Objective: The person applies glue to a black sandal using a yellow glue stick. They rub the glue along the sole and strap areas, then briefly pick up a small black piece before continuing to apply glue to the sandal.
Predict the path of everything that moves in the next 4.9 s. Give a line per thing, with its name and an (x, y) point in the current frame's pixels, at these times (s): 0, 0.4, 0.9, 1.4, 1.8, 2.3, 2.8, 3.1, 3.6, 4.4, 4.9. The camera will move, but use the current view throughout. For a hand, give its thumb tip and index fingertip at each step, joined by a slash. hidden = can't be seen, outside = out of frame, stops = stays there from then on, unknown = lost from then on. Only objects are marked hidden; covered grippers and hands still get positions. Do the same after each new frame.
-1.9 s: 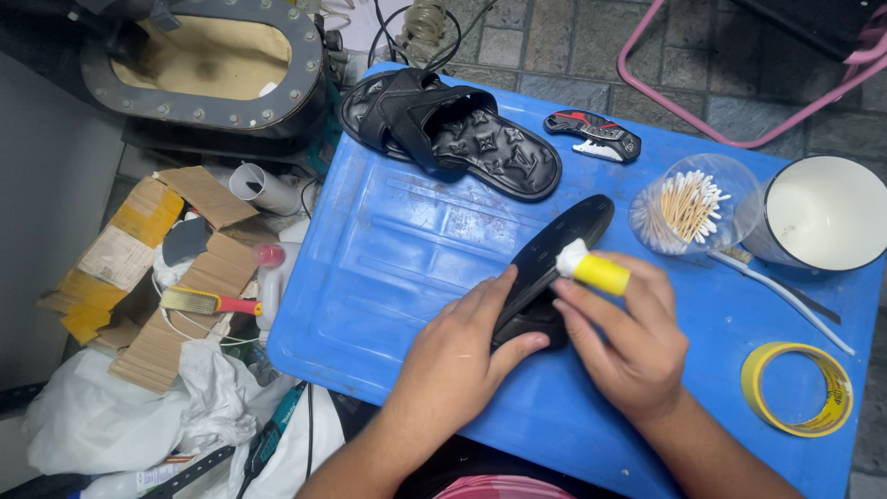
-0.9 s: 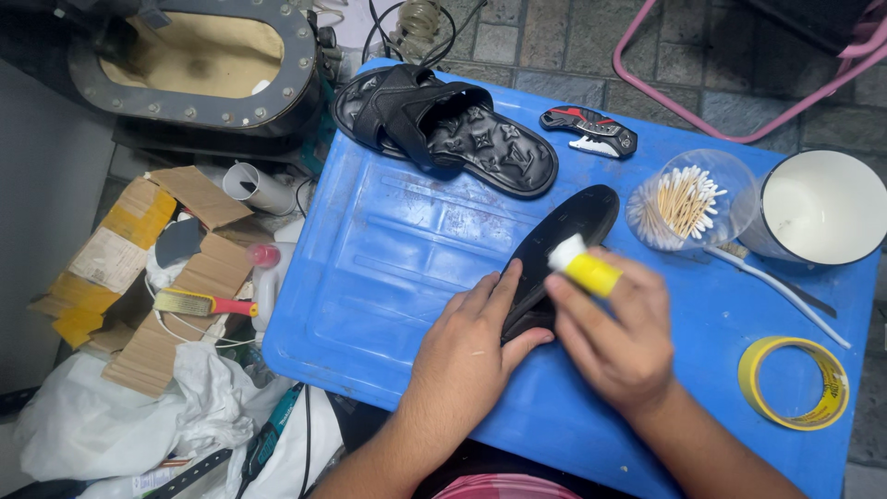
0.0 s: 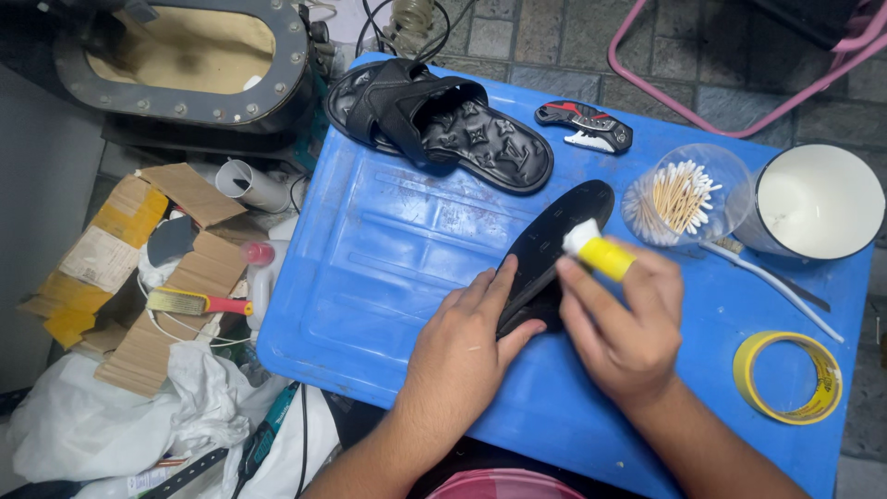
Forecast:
black cross-strap sandal: (549, 258) (550, 256) (538, 274) (549, 265) (552, 256) (558, 254) stops
small black sandpaper piece: hidden hidden hidden (577, 288) (573, 275) (571, 279) (556, 300) (590, 266) (593, 261) hidden hidden
left hand: (539, 333)/(504, 259) (536, 329)/(506, 253) (476, 370)/(501, 271) (518, 365)/(516, 273) (561, 334)/(512, 261) (566, 334)/(523, 263) stops
right hand: (558, 290)/(556, 260) (539, 314)/(537, 286) (659, 295)/(669, 284) (575, 303)/(589, 263) (580, 291)/(594, 263) (576, 287)/(588, 267) (571, 300)/(574, 282) (593, 278)/(621, 257) (599, 276)/(605, 261) (582, 315)/(578, 285) (609, 276)/(603, 246)

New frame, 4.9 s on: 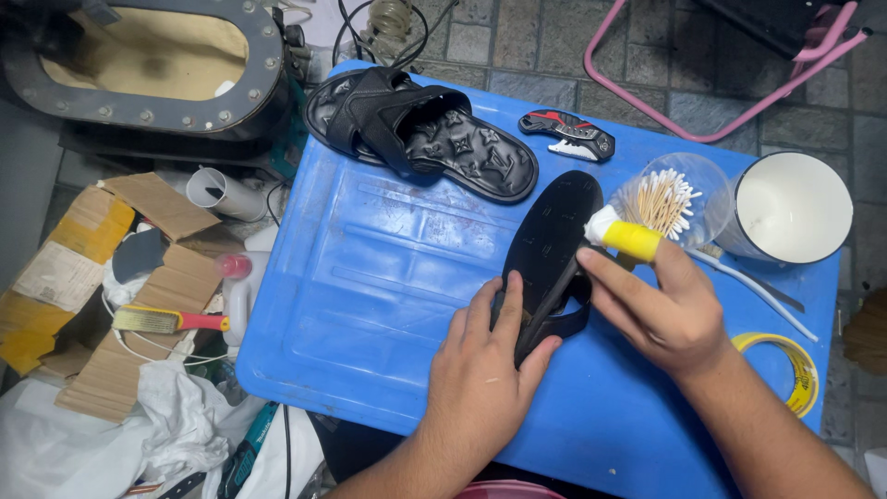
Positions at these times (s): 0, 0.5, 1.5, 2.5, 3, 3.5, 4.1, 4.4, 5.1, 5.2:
black cross-strap sandal: (546, 266) (549, 264) (546, 268) (559, 333) (574, 356) (456, 328) (468, 311) (472, 307) (483, 287) (490, 283)
small black sandpaper piece: hidden hidden hidden (629, 376) (625, 356) (646, 262) hidden hidden hidden hidden
left hand: (556, 347)/(510, 278) (547, 353)/(513, 274) (555, 361)/(509, 277) (587, 408)/(523, 350) (555, 392)/(606, 371) (509, 328)/(492, 266) (486, 333)/(495, 273) (492, 326)/(495, 266) (460, 335)/(502, 250) (463, 327)/(503, 243)
right hand: (593, 288)/(588, 259) (556, 341)/(547, 311) (573, 339)/(550, 310) (647, 382)/(634, 370) (642, 354)/(625, 343) (664, 278)/(667, 258) (573, 279)/(584, 249) (549, 288)/(551, 259) (558, 277)/(563, 237) (541, 284)/(552, 243)

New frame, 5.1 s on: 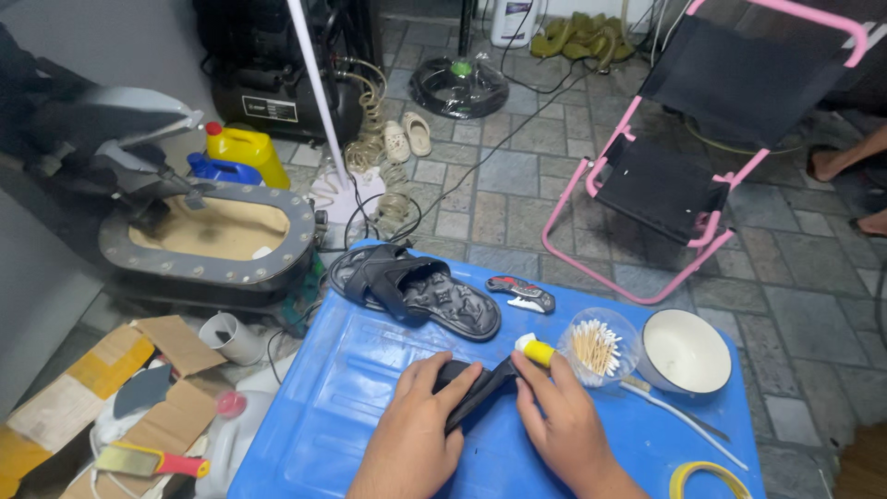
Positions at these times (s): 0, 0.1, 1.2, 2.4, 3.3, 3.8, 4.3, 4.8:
small black sandpaper piece: hidden hidden (534, 354) hidden (508, 365) (481, 384) (504, 365) (504, 368)
right hand: (521, 388)/(520, 356) (510, 395)/(513, 361) (530, 376)/(544, 342) (509, 390)/(509, 369) (504, 392)/(503, 370) (491, 407)/(489, 383) (504, 390)/(501, 367) (479, 421)/(474, 395)

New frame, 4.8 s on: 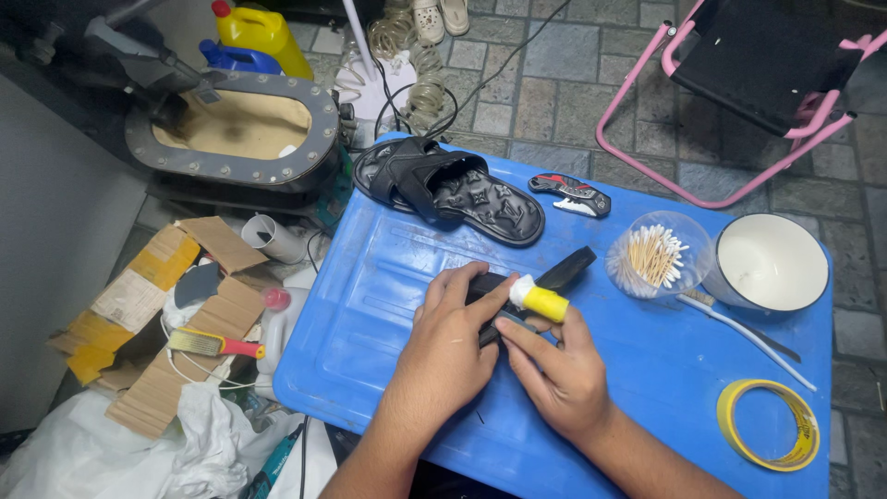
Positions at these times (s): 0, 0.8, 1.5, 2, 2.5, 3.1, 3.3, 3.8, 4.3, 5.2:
left hand: (490, 346)/(516, 277) (485, 346)/(515, 275) (485, 345)/(513, 274) (493, 338)/(538, 292) (490, 344)/(520, 274) (489, 338)/(511, 276) stops
right hand: (509, 342)/(504, 315) (549, 304)/(555, 281) (541, 308)/(548, 282) (554, 300)/(556, 282) (559, 297)/(565, 288) (527, 311)/(539, 304) (530, 304)/(542, 299) (535, 300)/(551, 298) (516, 306)/(531, 301) (518, 310)/(534, 307)

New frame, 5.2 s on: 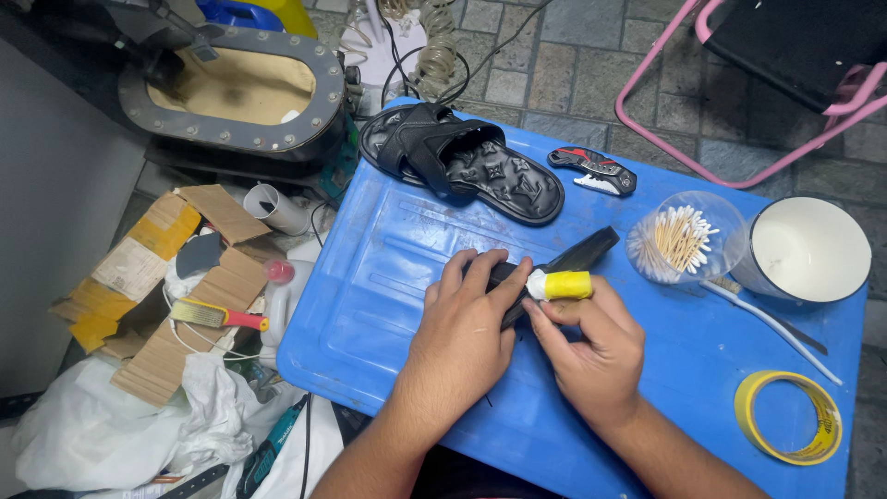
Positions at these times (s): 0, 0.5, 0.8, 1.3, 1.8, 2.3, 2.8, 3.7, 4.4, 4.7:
black cross-strap sandal: (513, 297) (513, 299) (516, 297) (520, 297) (518, 298) (511, 304) (509, 309) (515, 298) (500, 312) (499, 321)
small black sandpaper piece: hidden hidden hidden hidden hidden hidden hidden (612, 250) (557, 275) (539, 290)
left hand: (507, 330)/(528, 259) (505, 333)/(523, 263) (506, 336)/(524, 266) (508, 334)/(523, 265) (509, 337)/(525, 261) (489, 351)/(512, 264) (489, 353)/(510, 268) (478, 351)/(534, 268) (485, 348)/(518, 283) (492, 350)/(510, 280)
right hand: (538, 300)/(556, 298) (540, 292)/(555, 292) (544, 292)/(559, 292) (542, 293)/(558, 296) (534, 307)/(550, 305) (531, 311)/(547, 307) (530, 314)/(542, 317) (618, 252)/(634, 254) (562, 285)/(569, 273) (549, 290)/(559, 282)

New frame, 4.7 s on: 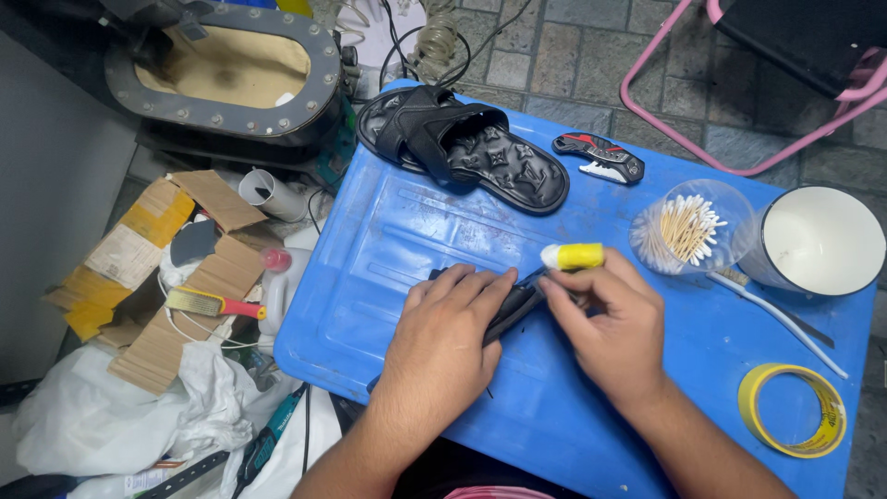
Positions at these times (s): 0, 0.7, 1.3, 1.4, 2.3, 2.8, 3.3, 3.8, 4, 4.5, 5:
black cross-strap sandal: (499, 312) (498, 311) (495, 303) (490, 301) (464, 293) stops
small black sandpaper piece: (541, 280) (565, 264) (584, 273) (597, 280) (597, 296) (589, 294) (573, 290) (574, 295) (563, 298) (568, 295) (585, 291)
left hand: (491, 342)/(510, 270) (492, 343)/(511, 276) (483, 333)/(510, 268) (477, 331)/(508, 269) (531, 325)/(524, 289) (536, 324)/(528, 287) (540, 322)/(534, 283) (539, 323)/(530, 288) (538, 321)/(527, 290) (539, 323)/(530, 288) (541, 324)/(534, 287)
right hand: (551, 279)/(561, 271) (564, 267)/(573, 264) (598, 279)/(609, 264) (604, 286)/(615, 267) (608, 313)/(602, 282) (596, 303)/(593, 284) (585, 301)/(586, 283) (584, 307)/(583, 288) (574, 306)/(575, 290) (580, 306)/(576, 288) (594, 297)/(587, 278)

